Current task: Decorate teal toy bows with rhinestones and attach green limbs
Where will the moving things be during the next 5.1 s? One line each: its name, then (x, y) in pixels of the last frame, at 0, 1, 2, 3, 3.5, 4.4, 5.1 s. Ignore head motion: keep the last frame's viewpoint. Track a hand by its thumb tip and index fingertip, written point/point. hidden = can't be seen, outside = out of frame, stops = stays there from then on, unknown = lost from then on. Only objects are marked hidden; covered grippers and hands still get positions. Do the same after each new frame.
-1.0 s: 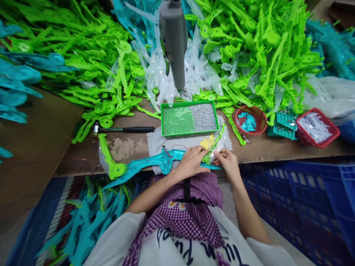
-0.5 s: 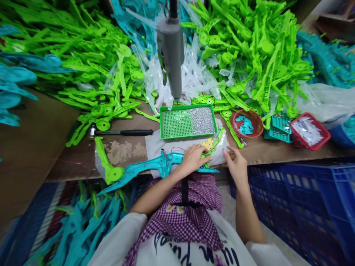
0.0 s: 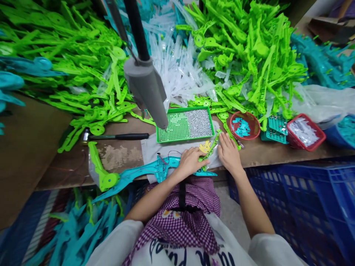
green bow limb cover half: hidden hidden (233, 128) (218, 148) (214, 147) (213, 149) (210, 151)
left hand: (209, 161)/(206, 156) (209, 161)/(206, 156) (215, 149)/(218, 146) (209, 163)/(212, 157) (210, 159)/(212, 154) (207, 162)/(208, 154) (203, 160)/(204, 156)
right hand: (219, 146)/(219, 134) (237, 126)/(235, 125) (235, 141)/(238, 143) (230, 135)/(233, 129) (222, 136)/(220, 132) (220, 136)/(218, 131) (220, 135)/(218, 129)

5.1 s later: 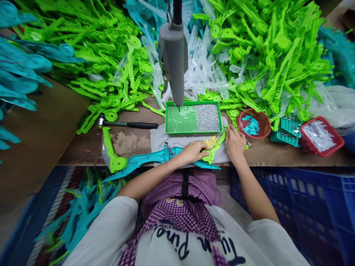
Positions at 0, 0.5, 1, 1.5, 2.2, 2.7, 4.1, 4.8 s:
grey hanging electric screwdriver: (175, 61) (175, 61) (175, 61) (175, 61) (175, 61) (189, 73) (279, 102) (260, 103)
right hand: (227, 132)/(226, 126) (227, 134)/(227, 125) (227, 140)/(228, 132) (211, 163)/(217, 162) (225, 139)/(226, 139) (165, 86)/(173, 73) (253, 100)/(245, 102) (247, 101)/(241, 106)

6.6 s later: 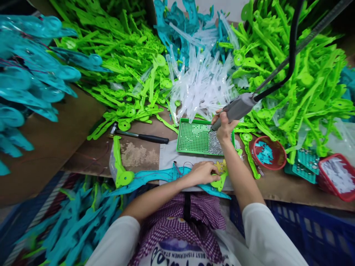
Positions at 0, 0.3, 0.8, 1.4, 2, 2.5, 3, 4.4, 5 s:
grey hanging electric screwdriver: (235, 111) (234, 111) (297, 135) (292, 172) (309, 181) (310, 186) (305, 180) (233, 104) (238, 104)
green bow limb cover half: (222, 178) (222, 179) (229, 175) (233, 180) (234, 181) (236, 190) (236, 189) (221, 181) (221, 180)
left hand: (220, 179)/(220, 176) (219, 178)/(220, 176) (219, 178)/(219, 176) (220, 178)/(219, 175) (221, 179)/(221, 170) (226, 176)/(225, 175) (214, 180)/(214, 174) (214, 179)/(215, 174) (216, 175)/(217, 170)
right hand: (222, 112)/(217, 114) (222, 112)/(216, 114) (275, 141)/(252, 134) (275, 177)/(259, 165) (288, 185)/(265, 169) (287, 197)/(259, 173) (286, 184)/(268, 170) (219, 108)/(214, 111) (224, 106)/(218, 107)

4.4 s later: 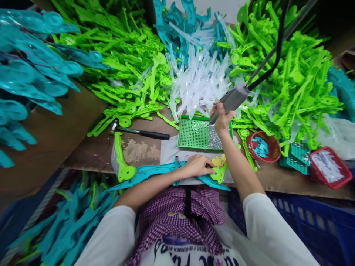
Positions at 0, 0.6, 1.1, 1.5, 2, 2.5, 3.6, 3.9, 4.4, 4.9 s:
grey hanging electric screwdriver: (231, 101) (236, 101) (294, 191) (271, 185) (267, 176) (240, 139) (186, 66) stops
green bow limb cover half: (222, 170) (223, 169) (232, 172) (233, 177) (235, 181) (231, 192) stops
left hand: (214, 173)/(215, 168) (216, 169)/(216, 164) (216, 169)/(218, 164) (216, 169)/(218, 165) (216, 169)/(219, 165) (176, 160)/(184, 158) (179, 176)/(181, 174) (189, 164)/(185, 164) (182, 164)/(183, 163) (179, 168)/(179, 168)
right hand: (219, 104)/(214, 107) (224, 101)/(217, 103) (274, 199)/(252, 178) (251, 191)/(242, 177) (244, 176)/(240, 167) (221, 147)/(223, 145) (179, 183)/(179, 176) (183, 183)/(182, 178) (189, 168)/(186, 164) (179, 159)/(173, 162)

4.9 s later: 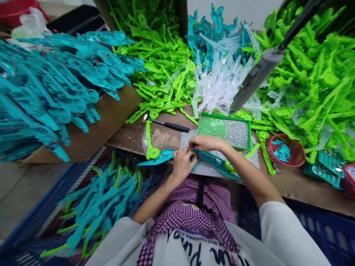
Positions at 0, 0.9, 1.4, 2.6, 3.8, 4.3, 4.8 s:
left hand: (195, 156)/(195, 157) (194, 158)/(196, 157) (195, 155)/(195, 157) (196, 157)/(196, 156) (197, 157)/(197, 156) (197, 156)/(197, 156) (202, 172)/(201, 159)
right hand: (196, 148)/(191, 150) (190, 148)/(186, 151) (204, 148)/(200, 146) (200, 150)/(198, 150) stops

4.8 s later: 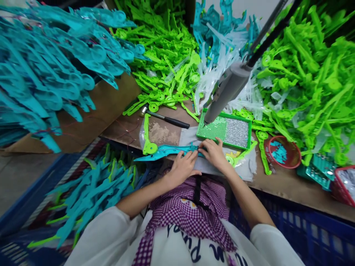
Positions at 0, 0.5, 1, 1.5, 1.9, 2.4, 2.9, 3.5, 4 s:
left hand: (201, 169)/(201, 156) (199, 167)/(199, 155) (198, 165)/(198, 155) (197, 164)/(198, 154) (197, 164)/(198, 154) (198, 164)/(198, 154) (198, 154)/(197, 155) (195, 155)/(201, 151) (191, 160)/(202, 152)
right hand: (200, 149)/(200, 149) (220, 156)/(217, 154) (209, 156)/(210, 155) (212, 165)/(209, 157) (213, 168)/(212, 157) (212, 163)/(211, 157) (210, 165)/(208, 158) stops

